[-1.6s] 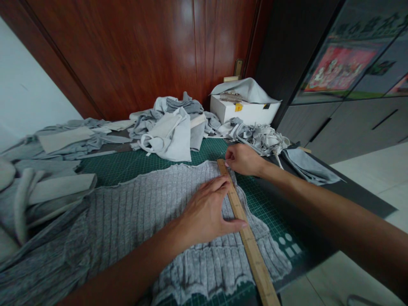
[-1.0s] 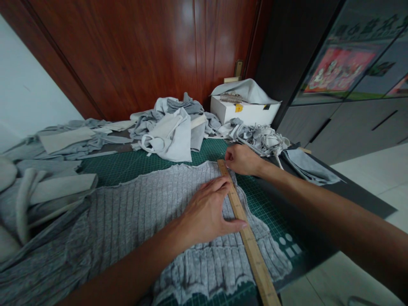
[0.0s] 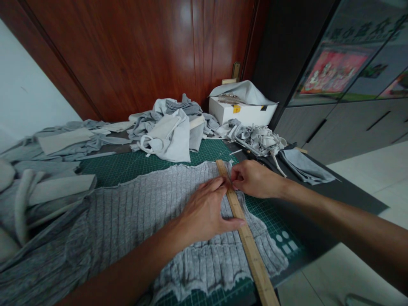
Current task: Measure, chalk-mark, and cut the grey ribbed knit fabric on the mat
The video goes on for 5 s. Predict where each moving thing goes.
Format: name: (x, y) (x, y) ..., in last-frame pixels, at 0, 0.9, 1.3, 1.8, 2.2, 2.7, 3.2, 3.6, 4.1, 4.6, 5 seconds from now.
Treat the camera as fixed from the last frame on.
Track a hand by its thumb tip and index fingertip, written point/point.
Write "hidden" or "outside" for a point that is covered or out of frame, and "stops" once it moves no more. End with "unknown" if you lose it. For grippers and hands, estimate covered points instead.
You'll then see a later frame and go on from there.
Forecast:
pink tailor's chalk: (232, 184) (234, 181) (232, 178) (231, 182) (237, 193) (237, 194) (241, 205) (252, 232) (248, 221) (260, 252) (252, 229)
left hand: (244, 224)/(234, 190) (244, 223)/(231, 188) (245, 223)/(231, 191) (244, 224)/(231, 192) (244, 224)/(232, 193) (244, 224)/(233, 192) (246, 230)/(233, 190) (250, 234)/(234, 187) stops
right hand: (238, 183)/(237, 187) (235, 179)/(235, 181) (234, 175)/(233, 178) (237, 180)/(236, 185) (241, 190)/(239, 195) (241, 189)/(239, 195) (246, 201)/(246, 209) (255, 226)/(259, 240) (252, 217)/(253, 227) (260, 247)/(271, 268) (254, 226)/(259, 240)

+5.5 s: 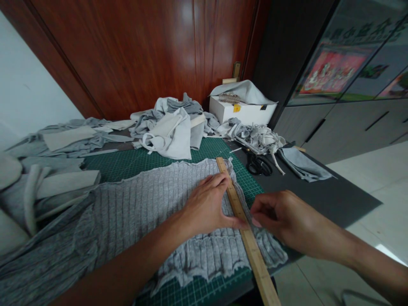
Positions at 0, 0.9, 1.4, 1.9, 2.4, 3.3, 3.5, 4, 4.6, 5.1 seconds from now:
pink tailor's chalk: (255, 222) (238, 175) (244, 190) (251, 193) (249, 184) (232, 182) (227, 174) (230, 162) (226, 161) (225, 159)
left hand: (249, 230)/(233, 183) (250, 230)/(232, 182) (248, 231)/(234, 187) (249, 232)/(238, 193) (248, 232)/(234, 182) (248, 230)/(233, 186) (248, 231)/(235, 187) (249, 231)/(233, 182) stops
right hand: (256, 220)/(260, 231) (235, 172)/(234, 172) (241, 190)/(244, 192) (248, 194)/(250, 193) (243, 184)/(246, 182) (234, 182)/(234, 183) (231, 173)/(230, 175) (233, 159)/(229, 160) (229, 158)/(225, 158) (229, 154)/(225, 154)

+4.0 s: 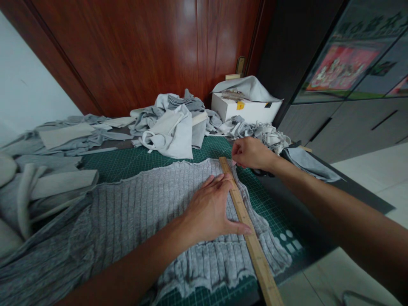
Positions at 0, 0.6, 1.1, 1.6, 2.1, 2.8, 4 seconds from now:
pink tailor's chalk: (233, 162) (229, 161) (228, 159) (248, 203) (254, 221) (272, 273) (260, 203)
left hand: (254, 236)/(237, 184) (253, 236)/(236, 186) (253, 236)/(235, 183) (256, 245)/(238, 185) (259, 252)/(238, 180) (258, 245)/(234, 178) (233, 223)/(251, 228)
right hand: (236, 159)/(232, 160) (232, 158)/(228, 158) (232, 153)/(228, 153) (249, 197)/(248, 201) (256, 216)/(259, 227) (276, 273)/(282, 293) (261, 203)/(265, 206)

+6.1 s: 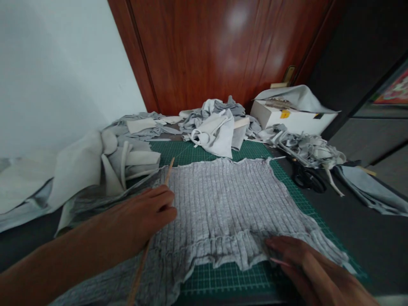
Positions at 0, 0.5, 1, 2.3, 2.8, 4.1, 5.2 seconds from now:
wooden ruler: (152, 231) (151, 238) (171, 241) (171, 238) (175, 238) (179, 239) (180, 234)
pink tailor's chalk: (278, 262) (220, 257) (223, 255) (190, 270) (192, 265) (205, 241) (191, 253)
left hand: (154, 216)/(162, 229) (161, 225)/(164, 235) (171, 228)/(176, 232) (172, 274)/(179, 224) (174, 291)/(183, 226) (180, 287)/(190, 207) (185, 277)/(186, 207)
right hand: (287, 268)/(272, 249) (229, 255)/(217, 247) (229, 257)/(220, 250) (193, 270)/(181, 261) (195, 268)/(186, 263) (206, 242)/(205, 250) (197, 254)/(193, 262)

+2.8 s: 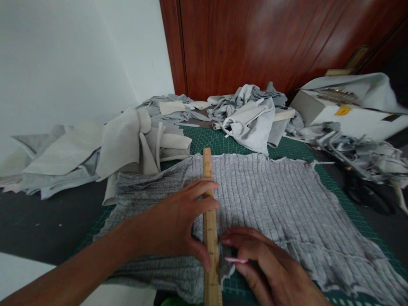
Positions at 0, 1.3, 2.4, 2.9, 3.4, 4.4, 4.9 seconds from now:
pink tailor's chalk: (236, 260) (248, 239) (235, 248) (221, 158) (220, 164) (225, 231) (223, 218)
left hand: (213, 280)/(218, 215) (219, 277)/(227, 198) (222, 267)/(221, 197) (220, 267)/(224, 197) (222, 269)/(222, 195) (229, 274)/(221, 189) (231, 279)/(221, 199)
right hand: (240, 264)/(230, 257) (251, 240)/(249, 248) (242, 251)/(238, 258) (215, 158)/(222, 155) (216, 163)/(222, 160) (225, 239)/(226, 234) (219, 226)/(224, 219)

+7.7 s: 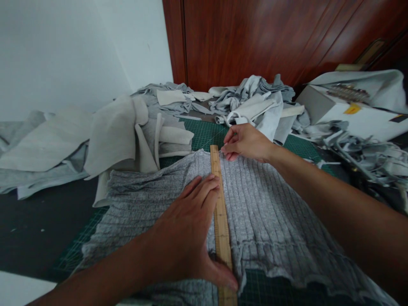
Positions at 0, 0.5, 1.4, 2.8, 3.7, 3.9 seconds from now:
wooden ruler: (221, 224) (221, 227) (221, 228) (221, 233) (222, 238) (222, 239)
pink tailor's chalk: (223, 150) (224, 160) (228, 163) (229, 216) (229, 209) (233, 231)
left hand: (241, 293)/(229, 189) (241, 293)/(231, 194) (237, 293)/(231, 204) (238, 284)/(232, 202) (240, 292)/(230, 202) (241, 294)/(229, 198)
right hand: (215, 155)/(225, 143) (222, 166)/(224, 159) (225, 167)/(230, 161) (230, 220)/(228, 224) (230, 211)/(228, 216) (235, 232)/(234, 241)

